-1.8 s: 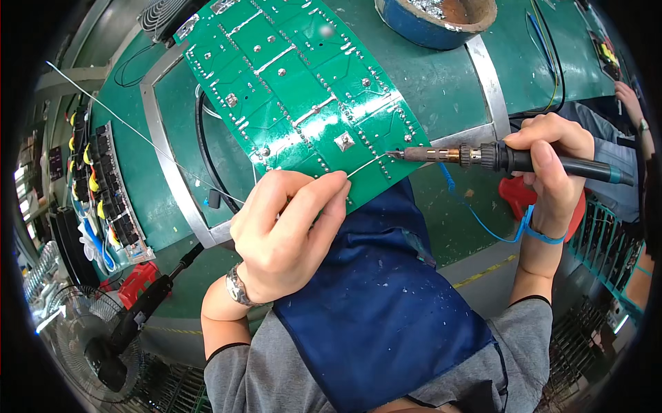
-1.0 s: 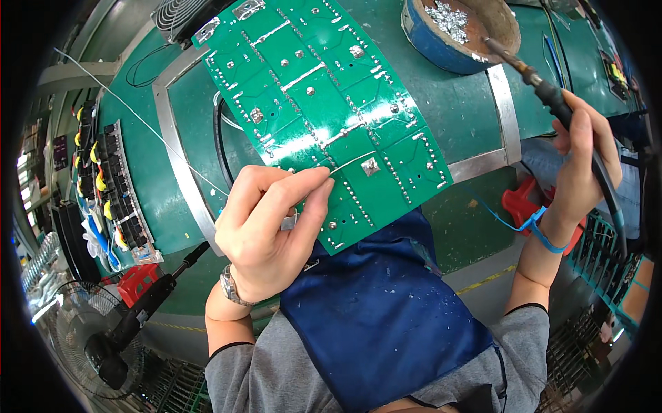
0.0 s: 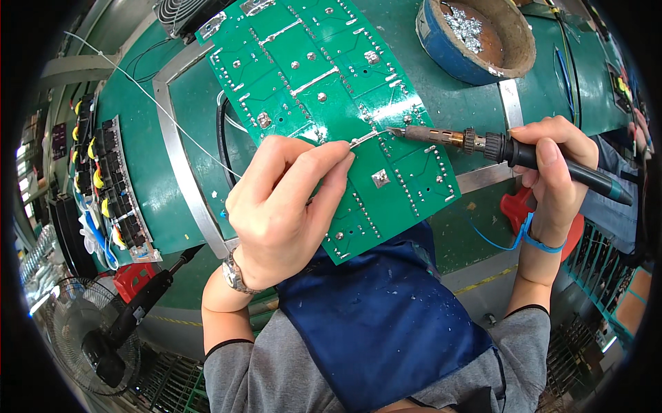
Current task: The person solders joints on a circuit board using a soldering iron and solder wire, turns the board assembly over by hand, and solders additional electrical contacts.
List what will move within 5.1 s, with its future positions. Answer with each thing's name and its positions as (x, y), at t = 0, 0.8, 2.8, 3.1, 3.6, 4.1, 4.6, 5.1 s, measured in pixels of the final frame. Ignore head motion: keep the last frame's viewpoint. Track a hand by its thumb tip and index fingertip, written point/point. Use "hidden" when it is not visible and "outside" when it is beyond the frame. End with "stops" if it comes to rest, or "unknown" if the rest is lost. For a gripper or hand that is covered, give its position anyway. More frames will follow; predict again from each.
soldering iron: (511, 151) (561, 115) (577, 118) (563, 112) (559, 113) (418, 23) (390, 21) (384, 20)
solder wire: (222, 165) (164, 104) (132, 107) (129, 109) (128, 116) (138, 122) (139, 120) (140, 117)
left hand: (337, 163)/(339, 148) (266, 106)/(268, 84) (211, 89)/(201, 70) (205, 85)/(197, 70) (203, 81)/(198, 70) (219, 89)/(212, 80) unknown
right hand: (539, 143)/(513, 130) (591, 125)/(578, 108) (613, 138)/(599, 119) (600, 131)/(587, 110) (594, 138)/(582, 107) outside/(430, 4) outside/(395, 3) outside/(390, 4)

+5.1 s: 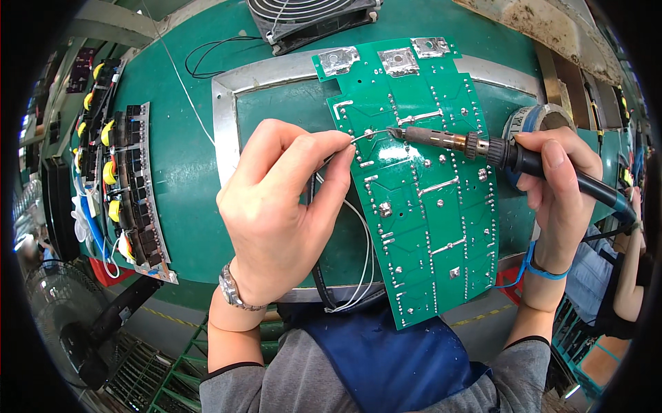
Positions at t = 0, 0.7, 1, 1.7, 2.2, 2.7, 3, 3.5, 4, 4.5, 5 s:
soldering iron: (511, 155) (580, 214) (584, 232) (575, 273) (568, 289) (578, 252) (571, 249) (541, 244) (541, 285) (532, 294) (513, 273)
solder wire: (209, 138) (209, 150) (223, 151) (236, 109) (237, 126) (238, 144) (237, 150) (242, 163) (245, 145) (262, 192) (275, 236)
left hand: (337, 153)/(340, 142) (326, 148)/(329, 135) (348, 157)/(348, 147) (317, 159)/(324, 153) (322, 142)/(327, 137) (352, 164)/(363, 149) (352, 178)/(358, 170) (356, 189)/(359, 188) (362, 173)/(355, 165) (358, 236)/(362, 232) (369, 255)/(376, 255)
right hand: (545, 138)/(518, 137) (613, 229)/(602, 198) (598, 243)/(596, 230) (578, 253)/(581, 246) (578, 266)/(578, 258) (592, 273)/(589, 253) (595, 265)/(587, 240) (574, 243)/(550, 224) (572, 290)/(557, 267) (561, 299)/(547, 276) (544, 268)/(524, 255)

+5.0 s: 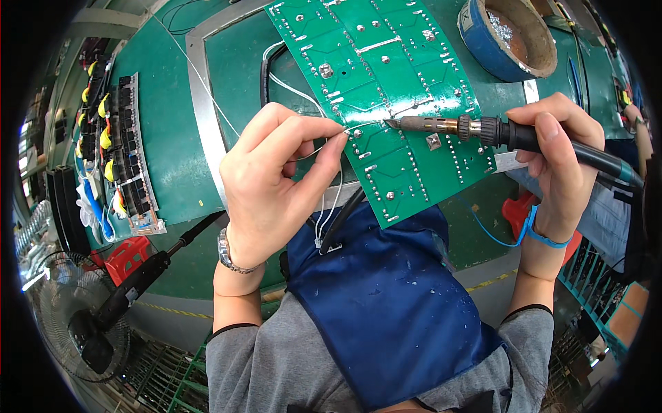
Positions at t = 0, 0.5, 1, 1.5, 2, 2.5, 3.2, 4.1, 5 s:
soldering iron: (507, 133) (519, 132) (590, 120) (541, 206) (512, 206) (564, 185) (580, 139) (544, 146) (520, 147)
solder wire: (225, 119) (220, 116) (224, 136) (253, 158) (257, 161) (250, 160) (254, 146) (177, 133) (177, 133)
large green circuit board assembly: (391, 83) (391, 83) (391, 83) (391, 83) (391, 83) (391, 83) (391, 83) (391, 83) (385, 70)
left hand: (329, 138)/(332, 130) (325, 132)/(324, 123) (324, 152)/(324, 143) (361, 194)/(363, 183) (366, 200)/(369, 188) (354, 189)/(356, 178) (353, 186)/(355, 173) (230, 95)/(223, 84) outside
right hand: (539, 112)/(513, 113) (563, 111)/(532, 112) (603, 127)/(597, 112) (578, 203)/(556, 183) (547, 204)/(525, 190) (601, 181)/(577, 157) (599, 157)/(594, 139) (541, 197)/(539, 152) (470, 182)/(512, 156)

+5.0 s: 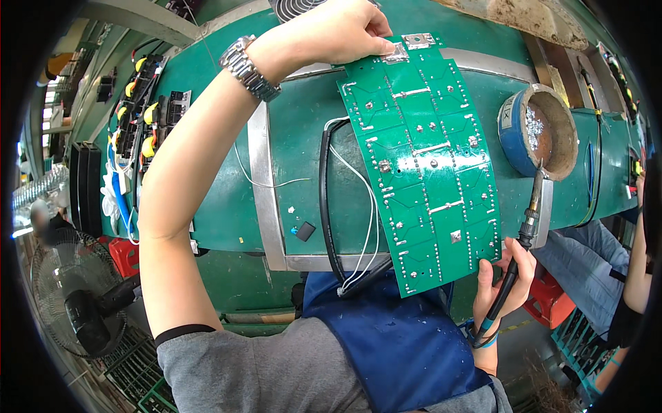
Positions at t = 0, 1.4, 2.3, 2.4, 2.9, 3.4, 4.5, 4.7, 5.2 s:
soldering iron: (525, 237) (558, 222) (568, 279) (561, 285) (546, 306) (545, 299) (555, 298) (556, 296) (559, 287)
large green circuit board assembly: (429, 160) (448, 186) (401, 236) (399, 243) (403, 281) (410, 277) (380, 266) (389, 236) (394, 237)
left hand: (389, 49)/(377, 42) (354, 52)/(370, 67) (254, 214)/(247, 202) (257, 220)/(247, 206) (370, 295)/(389, 274) (395, 273)/(392, 258) (290, 252)/(298, 240) (242, 235)/(264, 216) (269, 207)/(277, 193)
right hand: (478, 261)/(517, 244) (527, 244)/(560, 223) (500, 275)/(546, 296) (497, 280)/(541, 301) (486, 299)/(523, 318) (486, 295)/(524, 316) (502, 293)/(538, 309) (502, 293)/(539, 308) (503, 283)/(542, 300)

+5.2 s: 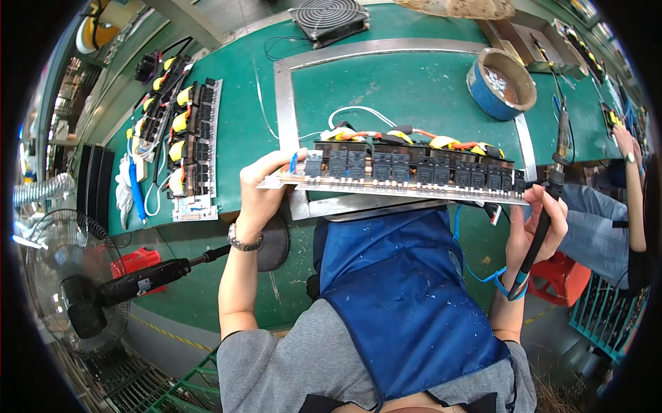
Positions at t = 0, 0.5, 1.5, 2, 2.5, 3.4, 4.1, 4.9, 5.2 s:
soldering iron: (555, 182) (559, 184) (532, 152) (590, 160) (559, 156) (561, 126) (560, 139) (558, 122) (570, 126)
large green circuit board assembly: (403, 170) (397, 189) (356, 109) (435, 30) (414, 132) (438, 175) (443, 149) (465, 165) (476, 170)
small purple circuit board: outside outside outside outside outside outside (159, 58) (118, 132) (113, 144)
small purple circuit board: (147, 67) (147, 67) (147, 67) (147, 67) (147, 67) (147, 67) (147, 67) (147, 67) (151, 43)
left hand: (291, 169)/(299, 152) (299, 182)/(303, 166) (218, 89)/(227, 60) (532, 66)/(524, 52) (547, 174)/(544, 160) outside (134, 74)/(137, 52) (118, 117)/(106, 120) (193, 26)/(176, 34)
right hand: (508, 202)/(545, 195) (516, 209)/(551, 202) (492, 168)/(525, 146) (584, 184)/(583, 159) (554, 174)/(554, 157) (554, 188)/(554, 170) (562, 172)/(555, 154) (579, 196)/(574, 166) (579, 194)/(575, 169)

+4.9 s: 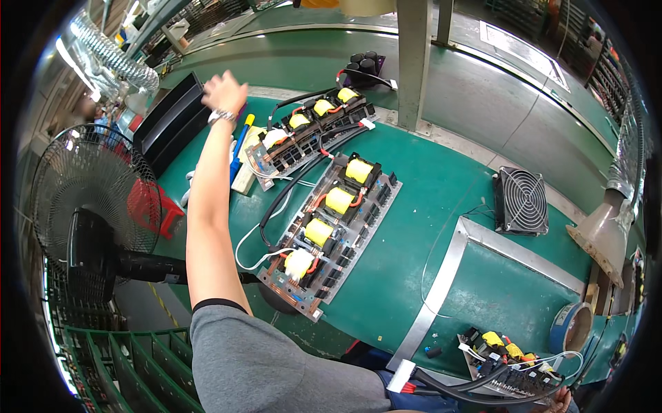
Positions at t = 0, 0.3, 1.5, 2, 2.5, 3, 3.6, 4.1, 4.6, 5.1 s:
soldering iron: (579, 372) (583, 375) (576, 379) (563, 395) (558, 399) (556, 400) (556, 399) (569, 387) (552, 372) (553, 375)
large green circuit board assembly: (509, 367) (511, 371) (506, 361) (494, 369) (491, 378) (482, 367) (483, 365) (489, 328) (518, 72) (526, 113)
small purple circuit board: (246, 118) (227, 112) stops
small purple circuit board: (362, 70) (369, 71) (247, 88) (249, 95) stops
left hand: (247, 85)/(232, 76) (382, 64)/(358, 54) (255, 86)/(248, 71) outside/(446, 405) (467, 341)/(499, 322) (462, 296)/(456, 300) (503, 375)/(516, 350) (525, 330)/(492, 322) (510, 49)/(517, 59) (526, 76)/(523, 76)
right hand: outside/(565, 402) outside/(565, 402) (563, 398)/(568, 388) (547, 410)/(556, 396) outside/(548, 400) outside/(549, 400) (538, 412)/(549, 397) (554, 405)/(560, 388) (535, 392)/(540, 375) (539, 395)/(543, 378)

